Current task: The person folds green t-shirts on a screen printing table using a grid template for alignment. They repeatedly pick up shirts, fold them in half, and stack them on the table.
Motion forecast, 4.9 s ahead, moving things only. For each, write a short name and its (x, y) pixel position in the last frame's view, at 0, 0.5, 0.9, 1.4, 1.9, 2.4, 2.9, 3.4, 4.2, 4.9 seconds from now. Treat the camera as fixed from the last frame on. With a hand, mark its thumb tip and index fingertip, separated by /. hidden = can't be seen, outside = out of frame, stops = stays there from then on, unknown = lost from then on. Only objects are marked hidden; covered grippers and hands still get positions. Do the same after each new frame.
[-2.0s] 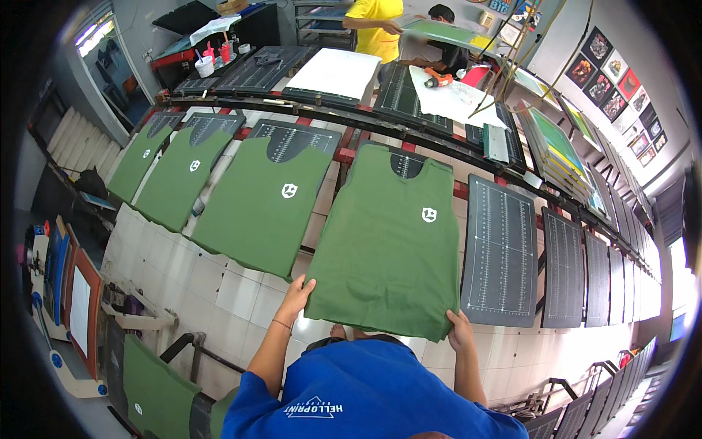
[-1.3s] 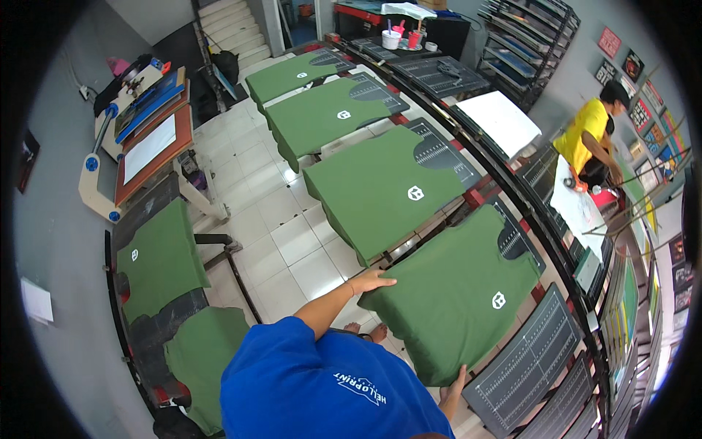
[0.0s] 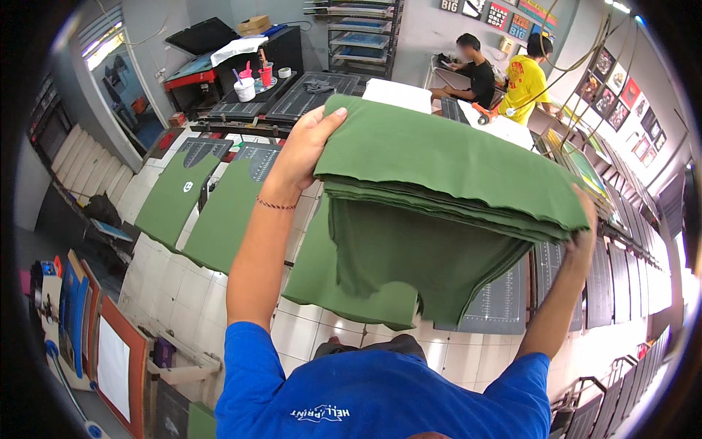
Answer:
stack of green shirts: (439, 192) (396, 158) (352, 258) (352, 266) (357, 253) (361, 242) (286, 118) (199, 150) (225, 220) (235, 221)
left hand: (343, 110)/(357, 112) (273, 101)/(291, 103) (277, 290)/(282, 288) (277, 315)/(279, 313) (287, 286)/(295, 290) (270, 237)/(275, 239) (200, 90)/(215, 85) (158, 109)/(167, 109) (178, 248)/(185, 247) (184, 243)/(191, 239)
right hand: (577, 190)/(569, 182) (554, 173)/(542, 171) (412, 326)/(410, 320) (402, 348)/(400, 342) (405, 316)/(401, 315) (430, 275)/(423, 276) (463, 109)/(456, 104) (288, 98)/(289, 104) (259, 280)/(264, 276) (278, 271)/(294, 268)

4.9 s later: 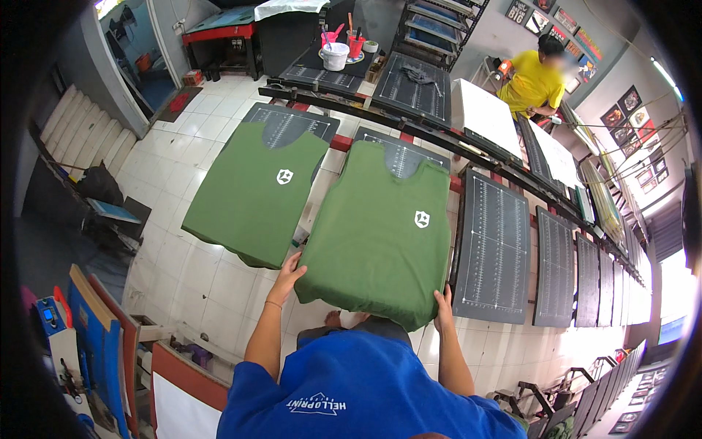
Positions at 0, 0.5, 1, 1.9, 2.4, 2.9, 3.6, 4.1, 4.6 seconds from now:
stack of green shirts: (378, 236) (379, 239) (375, 74) (179, 94) (225, 195) (245, 193) (232, 203) (215, 142) (142, 127)
left hand: (305, 266)/(300, 254) (311, 255)/(317, 255) (266, 27)/(286, 32) (129, 78)/(143, 78) (174, 221)/(182, 220) (185, 221)/(185, 212) (188, 222)/(195, 231) (158, 116)/(170, 120) (67, 167)/(77, 147)
right hand: (437, 292)/(440, 285) (444, 294)/(436, 292) (557, 120)/(542, 115) (305, 51)/(316, 60) (276, 260)/(278, 251) (293, 271)/(310, 264) (284, 264)/(289, 269) (314, 122)/(311, 129) outside

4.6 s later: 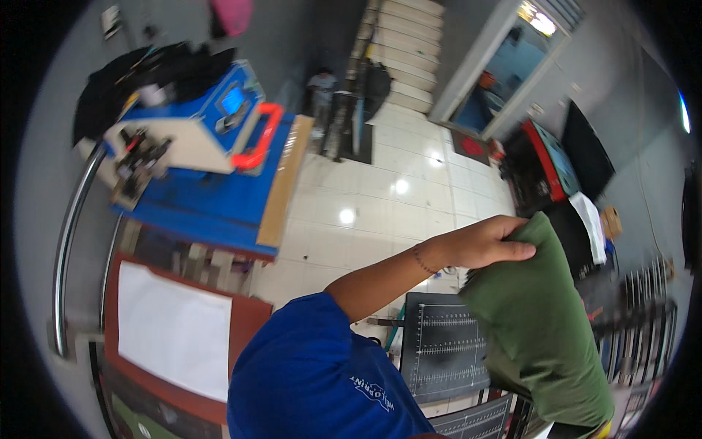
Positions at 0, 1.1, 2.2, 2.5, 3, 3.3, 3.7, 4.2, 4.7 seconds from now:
stack of green shirts: (543, 324) outside outside outside outside outside outside outside outside

